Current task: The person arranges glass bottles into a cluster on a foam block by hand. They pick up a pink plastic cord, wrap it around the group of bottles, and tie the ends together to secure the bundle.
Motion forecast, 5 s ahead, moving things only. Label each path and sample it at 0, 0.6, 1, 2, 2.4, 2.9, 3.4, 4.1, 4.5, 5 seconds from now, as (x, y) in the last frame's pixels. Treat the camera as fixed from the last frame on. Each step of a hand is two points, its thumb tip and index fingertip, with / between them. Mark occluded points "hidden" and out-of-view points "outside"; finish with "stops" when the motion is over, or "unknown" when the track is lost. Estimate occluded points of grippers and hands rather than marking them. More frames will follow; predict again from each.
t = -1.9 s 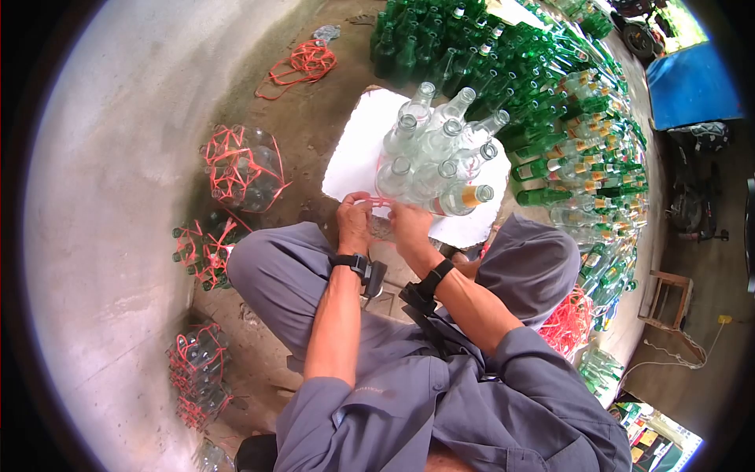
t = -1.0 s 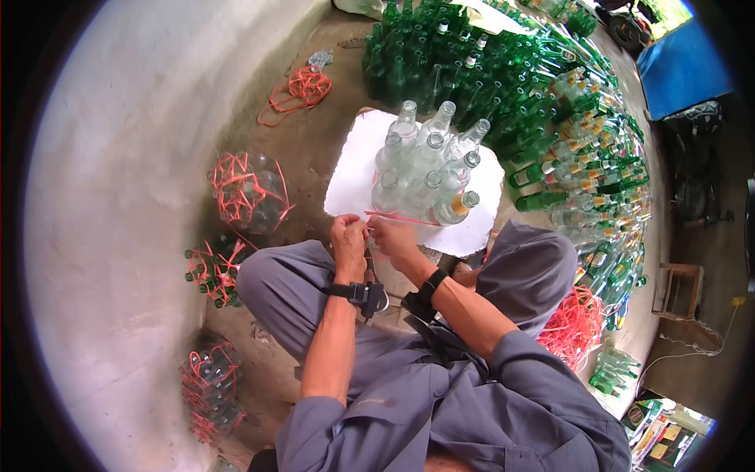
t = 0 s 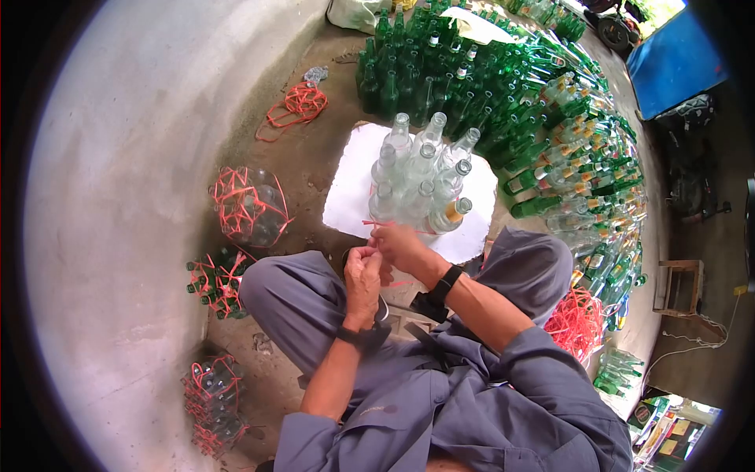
pink plastic cord: (375, 224) (387, 271) (384, 235) (389, 232) (395, 233) (381, 225) (387, 227) (380, 224) (379, 224) (368, 216)
left hand: (377, 253)/(377, 253) (389, 298)/(399, 300) (379, 240)/(392, 242) (381, 209)/(387, 212) (382, 213)/(390, 214) (375, 228)/(383, 236) (394, 254)/(397, 262) (331, 217)/(339, 228) (319, 214)/(329, 224) (341, 235)/(350, 242)
right hand: (375, 228)/(375, 234) (371, 230)/(373, 240) (366, 210)/(365, 216) (389, 187)/(386, 188) (399, 196)/(391, 189) (381, 196)/(400, 189) (380, 193)/(384, 186) (380, 194)/(382, 193) (377, 192)/(387, 196) (393, 221)/(385, 196)

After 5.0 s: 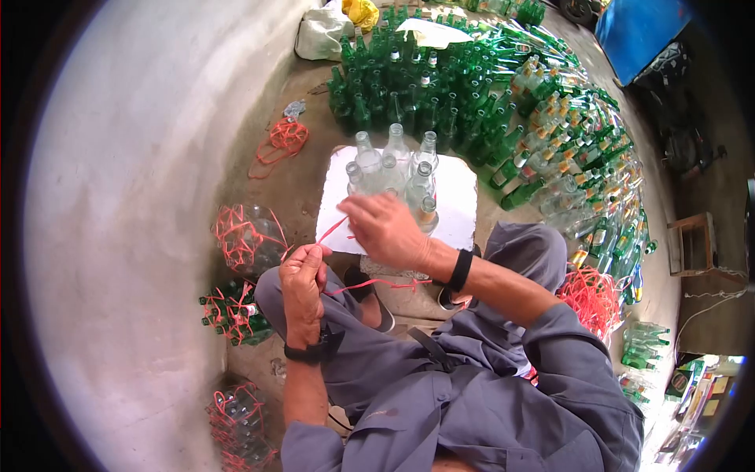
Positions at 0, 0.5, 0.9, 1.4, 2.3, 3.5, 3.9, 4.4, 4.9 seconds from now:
pink plastic cord: (335, 227) (350, 253) (342, 260) (333, 218) (405, 227) (395, 221) (391, 224) stops
left hand: (315, 246)/(325, 252) (337, 271)/(343, 275) (293, 287)/(293, 285) (200, 214)/(204, 206) (413, 114)/(408, 114) (379, 127)/(379, 131) (358, 146)/(361, 149) (344, 187)/(347, 188) (345, 218)/(350, 206)
right hand: (358, 227)/(344, 206) (354, 248)/(360, 244) (364, 247)/(365, 245) (377, 233)/(372, 238) (438, 227)/(417, 237) (439, 218)/(431, 226) (439, 216)/(432, 225) (438, 216)/(430, 225) (447, 218)/(442, 218)

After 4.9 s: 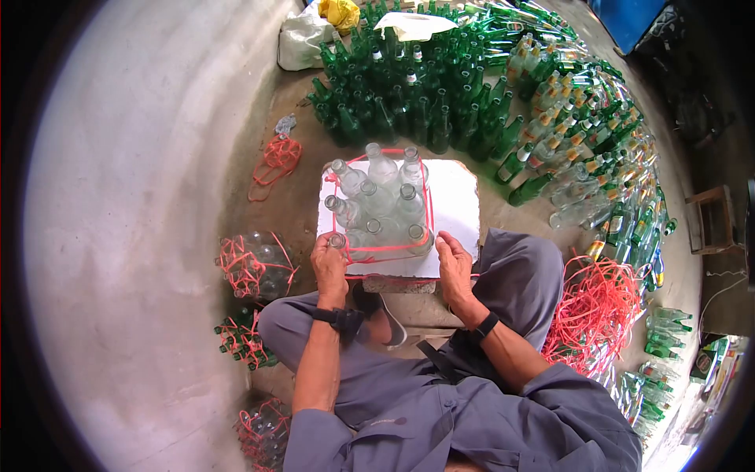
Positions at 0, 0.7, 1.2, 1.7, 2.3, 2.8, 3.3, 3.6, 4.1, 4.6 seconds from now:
pink plastic cord: (377, 248) (377, 245) (374, 245) (316, 215) (336, 263) (342, 263) (413, 245) (415, 245) (380, 246) (382, 242)
left hand: (335, 248)/(338, 236) (333, 240)/(338, 236) (331, 241)/(336, 243) (307, 239)/(312, 241) (317, 221)/(320, 232) (328, 228)/(330, 229) (352, 250)/(337, 233) (355, 249)/(339, 233) (359, 249)/(336, 223) (361, 240)/(339, 215)
right hand: (441, 239)/(437, 236) (432, 255)/(422, 263) (351, 288)/(346, 272) (343, 253)/(327, 235) (345, 255)/(329, 235) (346, 255)/(333, 232) (345, 254)/(334, 235) (346, 256)/(332, 235) (391, 137)/(400, 125) (387, 158)/(395, 152)

